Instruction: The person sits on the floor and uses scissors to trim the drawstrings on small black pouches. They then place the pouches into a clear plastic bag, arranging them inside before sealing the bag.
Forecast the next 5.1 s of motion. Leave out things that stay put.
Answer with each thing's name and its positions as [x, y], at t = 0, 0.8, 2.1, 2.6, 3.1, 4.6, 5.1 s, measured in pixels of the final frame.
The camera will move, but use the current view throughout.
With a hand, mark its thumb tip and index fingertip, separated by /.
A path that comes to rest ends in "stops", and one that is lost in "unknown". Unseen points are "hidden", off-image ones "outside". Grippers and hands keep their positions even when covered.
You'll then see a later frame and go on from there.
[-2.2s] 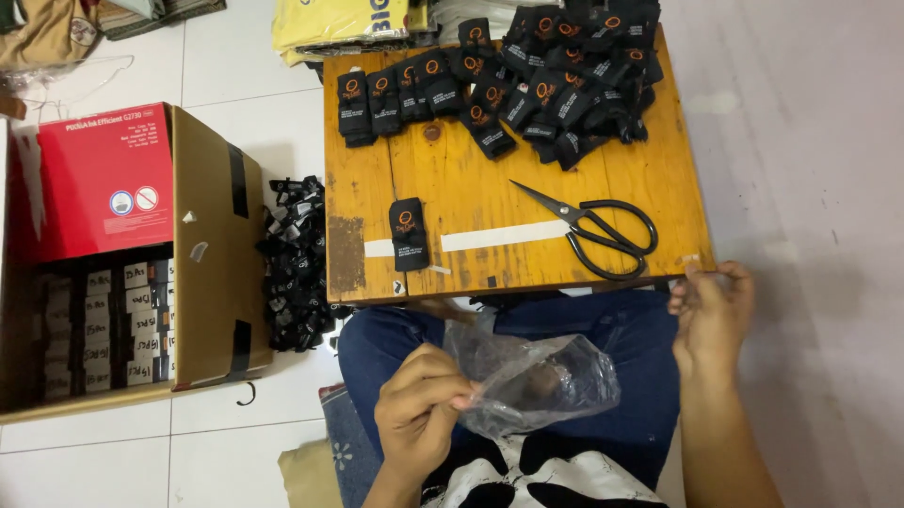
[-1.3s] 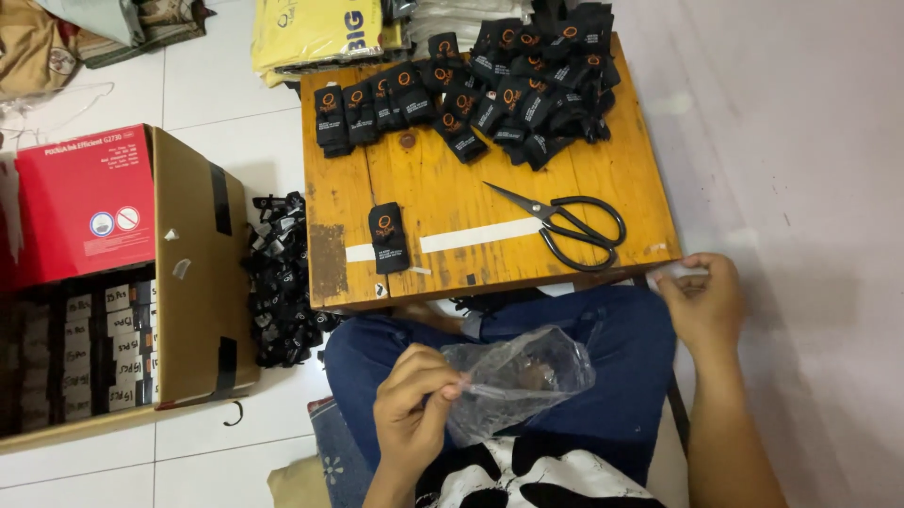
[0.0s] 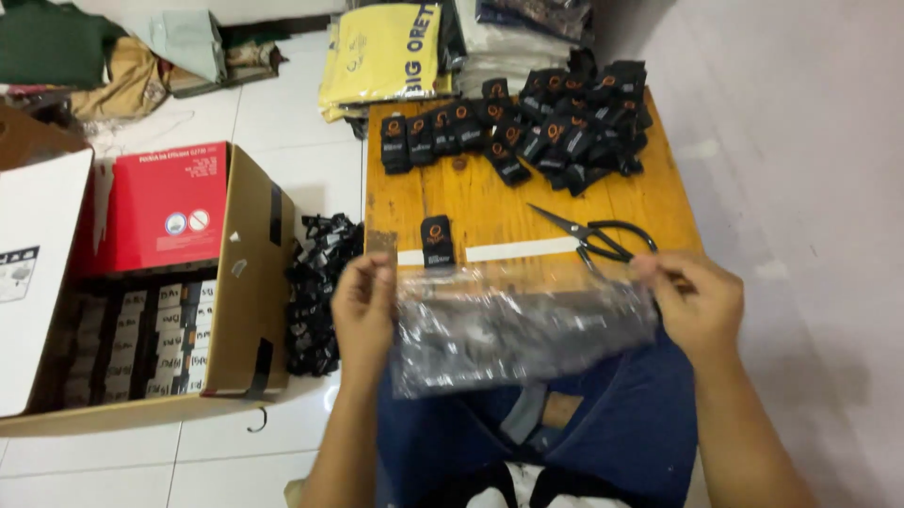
clear plastic bag: [520, 327] [473, 255] [465, 260] [474, 260] [478, 259] [476, 255] [471, 256]
stack of black pouches: hidden [609, 174] [529, 258] [535, 243] [535, 243] [535, 243] [519, 242]
black pouch with orange logo: hidden hidden hidden hidden hidden [586, 250] [532, 240]
left hand: [387, 271]/[389, 260] [368, 207]/[371, 196] [363, 207]/[377, 202] [370, 207]/[382, 206] stops
right hand: [642, 262]/[643, 263] [612, 183]/[614, 167] [560, 245]/[552, 244] [591, 156]/[595, 144] [595, 162]/[593, 142] [585, 260]/[583, 238] [532, 260]/[523, 235]

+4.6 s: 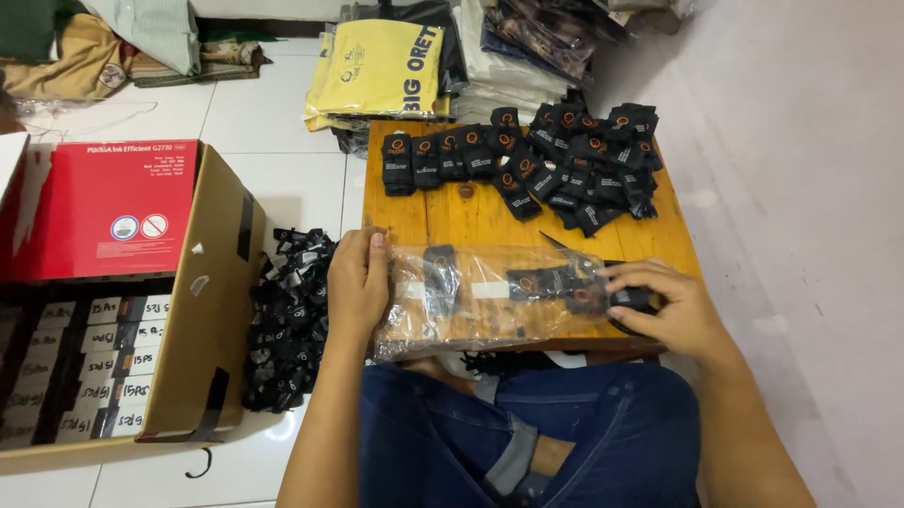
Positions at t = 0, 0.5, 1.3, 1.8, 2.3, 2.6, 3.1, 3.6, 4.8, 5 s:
black pouch with orange logo: [607, 299] [550, 284] [534, 280] hidden hidden hidden hidden hidden hidden hidden
black pouch with orange logo: hidden hidden hidden hidden hidden [646, 162] [624, 278] [532, 272] [532, 283] hidden
right hand: [606, 310]/[606, 287] [549, 306]/[539, 277] [551, 291]/[542, 264] [550, 298]/[541, 263] [619, 194]/[640, 140] [639, 170]/[635, 165] [658, 278]/[649, 267] [569, 280]/[568, 267] [549, 302]/[552, 263] [545, 302]/[540, 281]

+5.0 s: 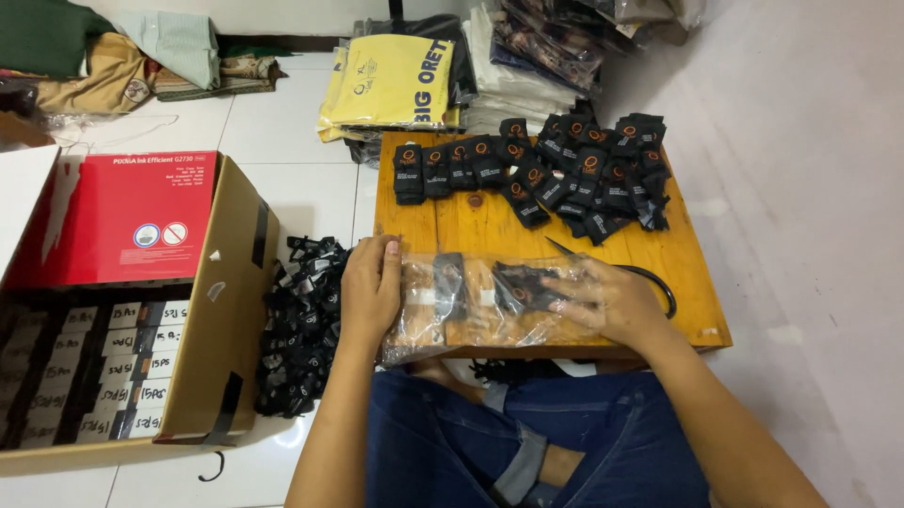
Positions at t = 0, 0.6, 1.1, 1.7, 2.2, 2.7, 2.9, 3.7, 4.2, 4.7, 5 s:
black pouch with orange logo: hidden hidden hidden hidden [649, 202] [649, 196] [642, 226] [578, 278] [565, 274] [554, 280] hidden
right hand: [554, 310]/[549, 290] [552, 316]/[556, 292] [546, 309]/[552, 295] [546, 312]/[548, 281] [630, 215]/[642, 199] [659, 203]/[657, 199] [667, 233]/[663, 225] [615, 296]/[610, 285] [591, 291]/[587, 283] [556, 314]/[553, 274] [544, 306]/[544, 262]

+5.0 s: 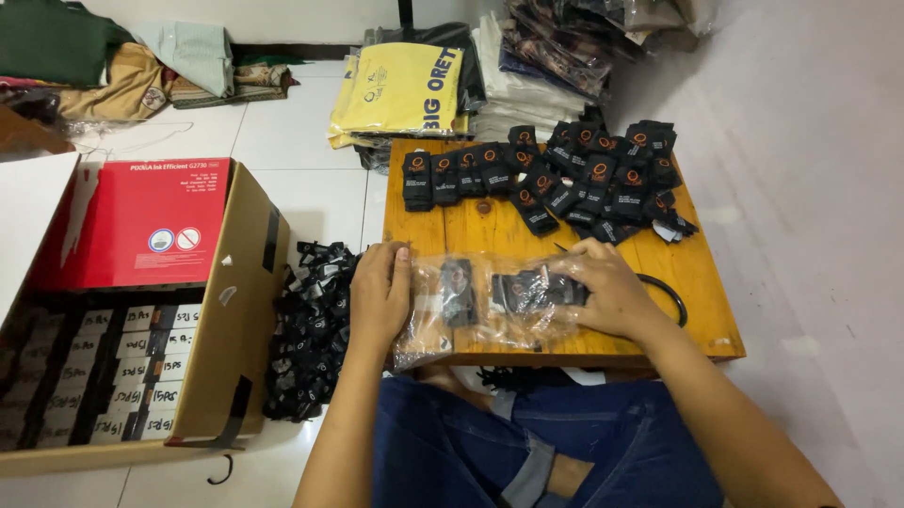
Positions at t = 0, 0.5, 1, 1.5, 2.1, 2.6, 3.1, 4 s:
stack of black pouches: [540, 291] [545, 286] [603, 304] [713, 320] [586, 459] [561, 473] [557, 447] [560, 443]
left hand: [401, 246]/[409, 249] [419, 262]/[406, 250] [423, 267]/[412, 252] [417, 262]/[406, 251] [588, 473]/[577, 416] [542, 429]/[564, 424] [562, 433]/[570, 415] [556, 454]/[560, 411]
right hand: [552, 314]/[552, 269] [557, 313]/[561, 283] [605, 329]/[605, 289] [696, 345]/[704, 319] [578, 480]/[573, 439] [610, 495]/[582, 449] [569, 488]/[570, 405] [580, 453]/[579, 432]

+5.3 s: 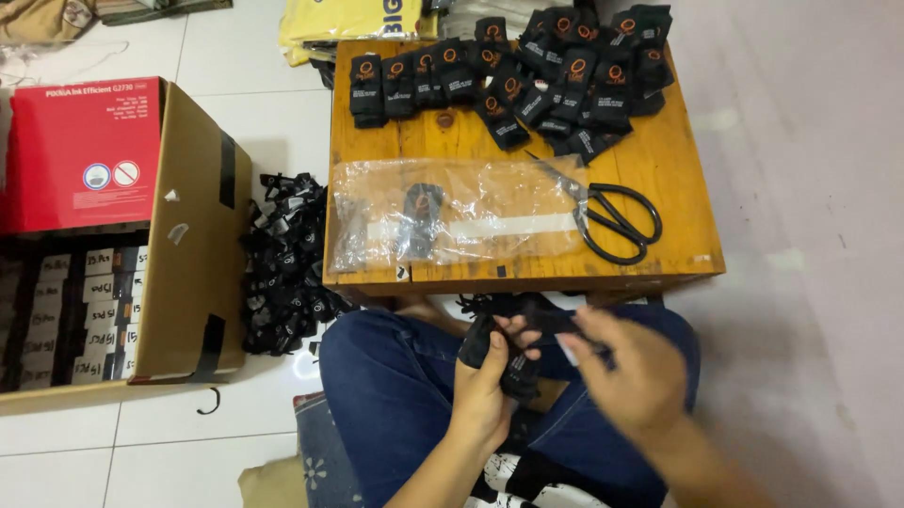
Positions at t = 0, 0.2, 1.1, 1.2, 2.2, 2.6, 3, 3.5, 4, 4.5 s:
black pouch with orange logo: [558, 326] [522, 331] hidden hidden hidden hidden hidden hidden hidden hidden
left hand: [499, 333]/[508, 324] [508, 341]/[518, 317] [525, 348]/[511, 326] [522, 347]/[513, 327] [495, 330]/[503, 314] [503, 340]/[507, 314] [506, 340]/[513, 327] [508, 350]/[500, 323] [490, 368]/[505, 327] [523, 353]/[519, 336]
right hand: [573, 329]/[587, 302] [536, 344]/[542, 334] [603, 297]/[598, 308] [649, 192]/[647, 194] [552, 356]/[547, 326] [509, 388]/[514, 330] [528, 365]/[522, 343] [518, 371]/[509, 351] [517, 377]/[526, 339] [505, 416]/[553, 325]

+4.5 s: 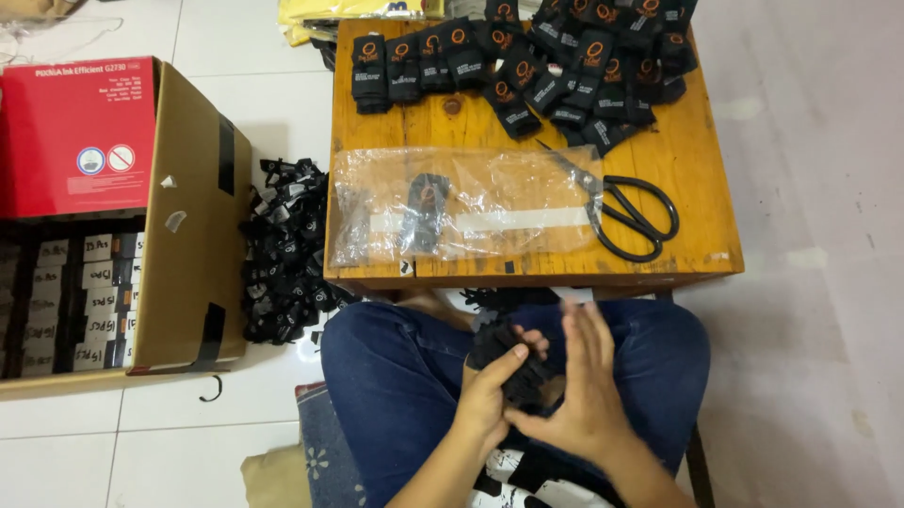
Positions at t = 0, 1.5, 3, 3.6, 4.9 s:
stack of black pouches: [510, 365] [501, 383] [492, 356] [489, 370] [508, 367]
black pouch with orange logo: hidden hidden [614, 120] [621, 118] [560, 367]
left hand: [528, 349]/[523, 331] [527, 371]/[518, 365] [494, 333]/[507, 320] [482, 358]/[500, 326] [526, 365]/[533, 329]
right hand: [508, 413]/[561, 323] [638, 115]/[640, 87] [537, 439]/[520, 372] [614, 123]/[649, 108] [564, 354]/[564, 285]

